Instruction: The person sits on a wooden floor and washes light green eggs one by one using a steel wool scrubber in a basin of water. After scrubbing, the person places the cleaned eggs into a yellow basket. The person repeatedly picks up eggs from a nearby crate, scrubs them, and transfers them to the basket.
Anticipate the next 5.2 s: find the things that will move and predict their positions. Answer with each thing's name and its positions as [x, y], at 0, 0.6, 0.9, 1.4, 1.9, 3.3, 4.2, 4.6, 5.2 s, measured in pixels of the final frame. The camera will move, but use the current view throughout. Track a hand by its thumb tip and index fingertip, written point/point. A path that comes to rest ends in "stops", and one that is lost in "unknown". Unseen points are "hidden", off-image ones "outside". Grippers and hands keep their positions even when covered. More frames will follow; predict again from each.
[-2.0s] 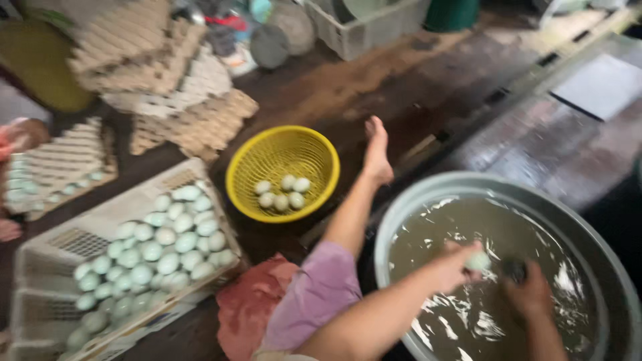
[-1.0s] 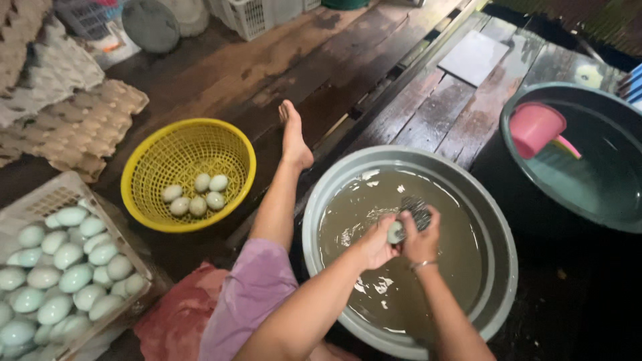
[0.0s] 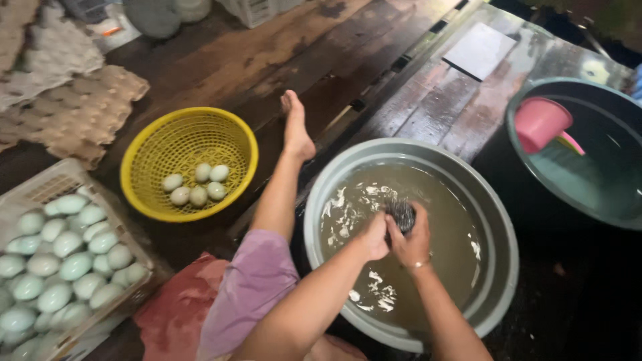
steel wool scrubber: [400, 215] [398, 212] [427, 208] [395, 213] [409, 209] [404, 213] [422, 212] [411, 212] [417, 209]
left hand: [390, 206]/[405, 212] [391, 210]/[401, 216] [399, 204]/[408, 217] [390, 204]/[400, 212] [398, 203]/[403, 216] [383, 203]/[391, 207] [385, 203]/[393, 210] [395, 201]/[404, 214] [390, 205]/[402, 219]
right hand: [403, 208]/[423, 199] [397, 208]/[422, 197] [414, 217]/[441, 193] [398, 209]/[418, 199] [397, 207]/[415, 198] [394, 210]/[409, 201] [409, 208]/[425, 207] [399, 207]/[419, 202] [406, 205]/[426, 203]

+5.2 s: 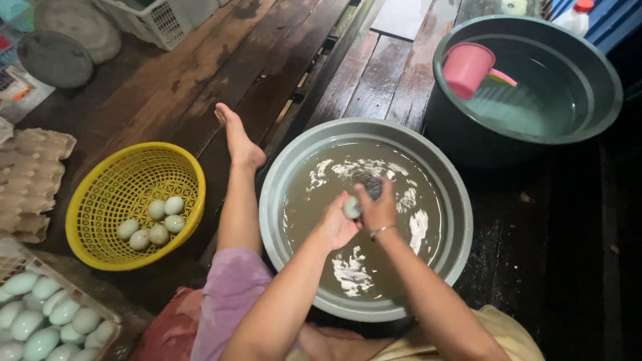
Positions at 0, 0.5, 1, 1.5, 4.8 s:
light green egg: [351, 208] [351, 210] [342, 204] [351, 215] outside
left hand: [343, 188]/[357, 199] [347, 192]/[358, 202] [334, 186]/[342, 196] [344, 194]/[354, 198] outside

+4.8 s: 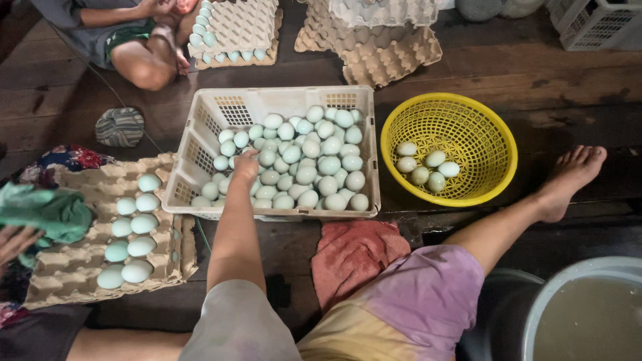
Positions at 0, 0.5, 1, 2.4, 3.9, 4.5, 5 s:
light green egg: hidden [313, 133] hidden outside outside outside outside
left hand: [252, 163]/[257, 152] [308, 142]/[310, 127] [595, 324]/[618, 312] outside outside outside outside

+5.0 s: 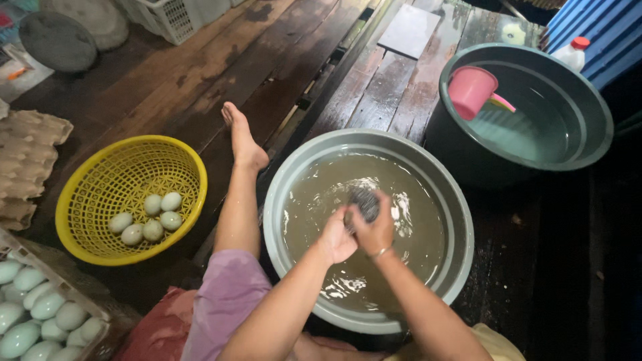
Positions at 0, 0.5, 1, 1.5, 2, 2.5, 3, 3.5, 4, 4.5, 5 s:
steel wool scrubber: [364, 205] [368, 201] [371, 195] [376, 214] [367, 199] [354, 213] [374, 198] [371, 213] [363, 200] [351, 212] [373, 199]
light green egg: [348, 220] [353, 221] [354, 225] [349, 220] [352, 225] [354, 228] [356, 232] [351, 220] [347, 218] [351, 222] [355, 227]
right hand: [350, 205]/[372, 189] [358, 202]/[376, 191] [359, 199]/[378, 187] [376, 229]/[379, 204] [353, 203]/[370, 193] [356, 200]/[375, 189] [357, 203]/[376, 190] [371, 224]/[378, 205] [347, 203]/[367, 191] [343, 208]/[364, 190] [359, 201]/[377, 191]

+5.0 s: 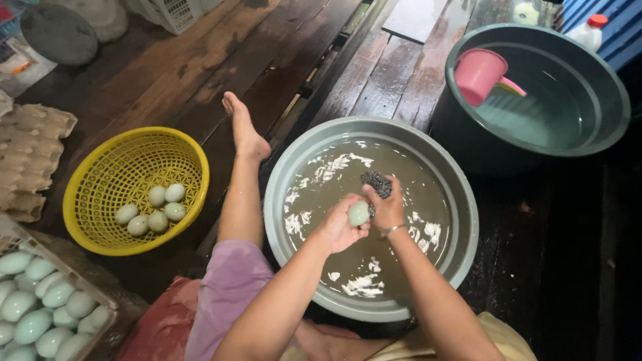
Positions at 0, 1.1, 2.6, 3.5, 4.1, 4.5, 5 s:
steel wool scrubber: [376, 185] [355, 203] [380, 192] [349, 202] [372, 190] [375, 182] [361, 191]
light green egg: [358, 213] hidden [345, 201] [345, 202] [345, 202] [358, 211] [357, 212]
left hand: [358, 195]/[362, 201] [351, 189]/[356, 191] [337, 183]/[355, 194] [353, 193]/[355, 197] [337, 185]/[352, 201] [351, 190]/[362, 196] [349, 188]/[362, 195]
right hand: [362, 187]/[380, 177] [350, 198]/[363, 186] [367, 200]/[383, 191] [363, 186]/[379, 178] [363, 200]/[375, 186] [363, 186]/[380, 176] [348, 197]/[368, 178]

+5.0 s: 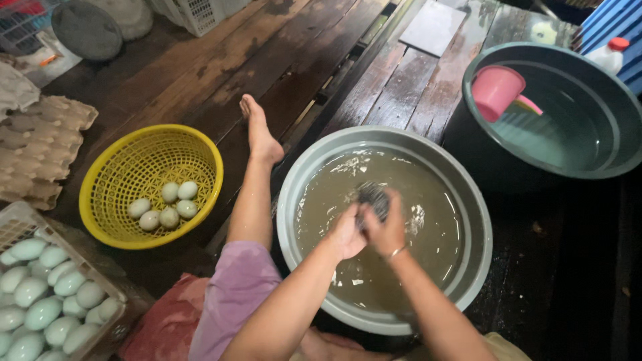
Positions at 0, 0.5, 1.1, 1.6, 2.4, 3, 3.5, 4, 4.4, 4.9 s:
steel wool scrubber: [373, 202] [385, 197] [384, 207] [384, 215] [371, 209] [390, 196] [397, 194] [396, 195] [397, 204] [374, 206]
left hand: [362, 198]/[374, 206] [368, 202]/[372, 208] [362, 197]/[371, 206] [366, 195]/[367, 202] [359, 190]/[366, 196] [365, 198]/[373, 202] [374, 204]/[374, 209] [372, 202]/[376, 206] [366, 199]/[373, 200] [360, 194]/[360, 202]
right hand: [361, 207]/[381, 189] [371, 204]/[388, 190] [381, 232]/[389, 214] [377, 228]/[387, 205] [366, 210]/[383, 192] [381, 198]/[400, 189] [383, 197]/[406, 187] [379, 201]/[403, 187] [394, 216]/[406, 201] [362, 208]/[377, 193]

